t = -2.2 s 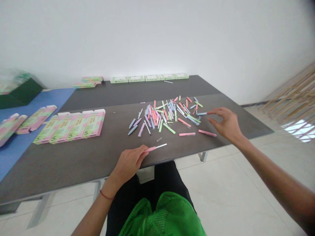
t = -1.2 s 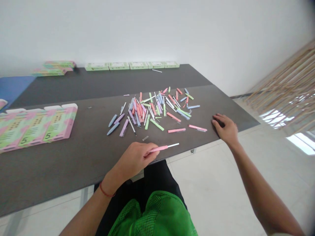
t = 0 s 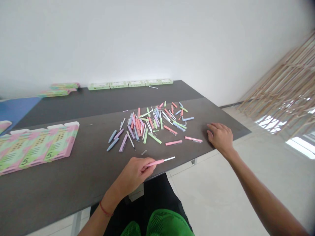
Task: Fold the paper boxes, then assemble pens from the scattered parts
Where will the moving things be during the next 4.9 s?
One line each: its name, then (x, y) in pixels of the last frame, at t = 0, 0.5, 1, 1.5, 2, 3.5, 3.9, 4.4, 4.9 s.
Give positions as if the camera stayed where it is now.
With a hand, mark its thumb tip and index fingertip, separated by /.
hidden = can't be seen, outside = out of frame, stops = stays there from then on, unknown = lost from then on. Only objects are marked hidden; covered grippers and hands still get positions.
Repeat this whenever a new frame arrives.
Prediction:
left hand: (154, 166)/(156, 169) (155, 165)/(156, 170) (155, 165)/(155, 172) (155, 166)/(155, 172) (155, 166)/(155, 173) (154, 166)/(152, 174) (155, 166)/(158, 170) (155, 165)/(156, 169) (153, 165)/(155, 170)
right hand: (207, 130)/(205, 126) (188, 105)/(185, 102) (192, 105)/(190, 103) (174, 103)/(170, 102) (166, 106)/(162, 105) (160, 124)/(143, 124) (170, 116)/(162, 115) (190, 125)/(184, 122) (196, 133)/(191, 130)

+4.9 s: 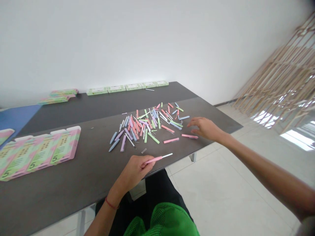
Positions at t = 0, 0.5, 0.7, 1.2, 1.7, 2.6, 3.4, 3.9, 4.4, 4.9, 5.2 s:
pink pen grip section: (154, 160) (155, 159) (155, 160) (155, 160) (154, 160) (152, 160) (146, 162) (149, 161) (147, 161) (144, 171) (144, 172)
white pen refill: (167, 155) (167, 155) (167, 155) (167, 155) (167, 155) (166, 155) (163, 157) (164, 156) (161, 153) (161, 163) (160, 163)
pink pen barrel with clip: (190, 136) (190, 136) (190, 136) (190, 136) (189, 136) hidden hidden (174, 129) hidden hidden hidden
left hand: (154, 162)/(155, 166) (154, 162)/(156, 166) (154, 162)/(157, 164) (154, 162)/(156, 164) (154, 162)/(155, 167) (155, 162)/(155, 168) (155, 162)/(152, 172) (155, 163)/(154, 170) (152, 164)/(155, 163) (150, 171)/(153, 173) (149, 171)/(153, 173)
right hand: (192, 131)/(187, 128) (196, 128)/(192, 126) (197, 128)/(192, 126) (196, 134)/(191, 131) (190, 133)/(186, 132) (173, 139)/(168, 138) (175, 127)/(174, 128) (173, 131)/(172, 132) (169, 155)/(164, 150) (173, 139)/(171, 136) (170, 139)/(169, 140)

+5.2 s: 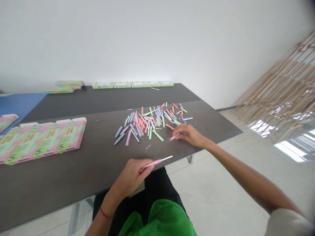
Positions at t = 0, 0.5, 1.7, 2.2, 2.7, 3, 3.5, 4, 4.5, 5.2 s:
pink pen grip section: (154, 163) (153, 163) (126, 162) stops
white pen refill: (167, 158) (167, 158) (145, 156) (136, 156) stops
pink pen barrel with clip: hidden hidden (178, 137) (197, 138) (197, 138) (193, 136) (176, 133) (175, 130) (173, 130) (174, 145)
pink pen barrel: (175, 136) (174, 141) (177, 133) (190, 130) (175, 144) stops
left hand: (153, 166)/(156, 169) (154, 167)/(156, 170) (131, 160)/(132, 151) (149, 159)/(153, 152) (143, 154)/(144, 158) (151, 155)/(154, 148) (160, 143)/(160, 140) (155, 140)/(156, 139) (154, 142)/(155, 142) (174, 147)/(175, 141)
right hand: (174, 137)/(173, 138) (174, 143)/(171, 141) (177, 138)/(177, 135) (189, 133)/(189, 132) (178, 144)/(174, 139) (192, 137)/(191, 136) (179, 131)/(177, 132) (179, 129)/(177, 130) (173, 129)/(173, 132) (173, 145)/(168, 139)

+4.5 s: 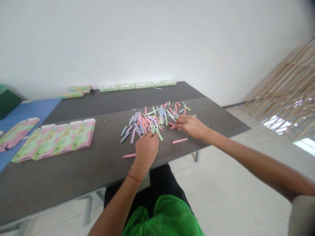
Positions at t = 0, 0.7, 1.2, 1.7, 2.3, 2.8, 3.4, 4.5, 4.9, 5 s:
pink pen barrel with clip: (174, 127) (169, 141) (168, 142) (167, 139) (162, 133) (165, 130) (189, 131) (194, 133) stops
left hand: (156, 140)/(158, 139) (174, 143)/(175, 138) (173, 144)/(174, 139) (171, 142)/(171, 137) (162, 140)/(163, 140) (162, 139)/(164, 138) (162, 145)/(164, 144) (163, 149)/(163, 146) (165, 146)/(166, 148) (168, 145)/(170, 145)
right hand: (175, 127)/(175, 130) (174, 141)/(170, 136) (173, 142)/(168, 136) (170, 137)/(167, 133) (168, 127)/(168, 124) (170, 125)/(172, 123) (193, 127)/(195, 127) (175, 143)/(174, 143) (180, 141)/(174, 141) (181, 145)/(176, 145)

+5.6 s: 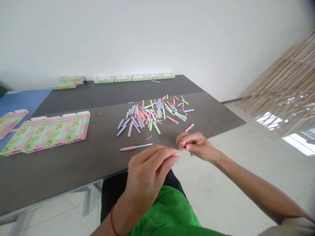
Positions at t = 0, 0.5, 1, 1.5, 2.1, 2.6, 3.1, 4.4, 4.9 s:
pink pen barrel: (185, 147) (180, 150) (178, 151) (179, 138) (183, 134) (182, 134) (182, 138) (170, 147) (167, 137)
small pink pen plunger: hidden hidden hidden hidden hidden hidden (169, 132) (162, 149) (158, 146)
left hand: (175, 155)/(180, 157) (177, 156)/(179, 154) (174, 154)/(176, 151) (153, 133)/(155, 132) (159, 122)/(158, 123) (161, 121)/(162, 122) (169, 129)/(168, 127) (160, 151)/(161, 147) (157, 148)/(158, 148)
right hand: (184, 149)/(180, 149) (180, 152)/(176, 150) (178, 153)/(175, 151) (180, 143)/(177, 144) (183, 137)/(181, 138) (182, 138)/(179, 136) (182, 141)/(177, 140) (171, 149)/(166, 148) (168, 140)/(165, 140)

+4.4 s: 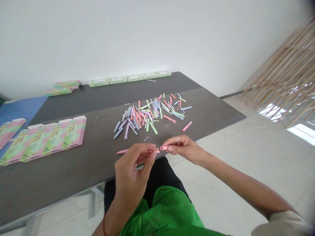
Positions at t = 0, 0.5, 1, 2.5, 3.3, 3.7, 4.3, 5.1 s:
pink pen grip section: (123, 151) (123, 151) (123, 151) (94, 161) hidden hidden hidden (59, 180)
white pen refill: (138, 148) (138, 148) (138, 148) (123, 149) (125, 149) (123, 151) (120, 152) (112, 160)
pink pen barrel: (165, 148) (164, 137) (165, 135) (167, 129) stops
small metal spring: hidden hidden (158, 142) (158, 142) (125, 151) (124, 151) (123, 151) (118, 157)
left hand: (154, 153)/(155, 149) (154, 149)/(156, 149) (156, 148)/(155, 146) (109, 157)/(109, 151) (114, 162)/(117, 158) (114, 160)/(116, 159) (113, 161)/(114, 165) (112, 161)/(114, 163)
right hand: (167, 150)/(163, 149) (165, 140)/(163, 140) (167, 136)/(164, 137) (135, 146)/(139, 149) (135, 146)/(130, 142) (131, 146)/(136, 148) (131, 146)/(132, 147) (129, 150)/(130, 154)

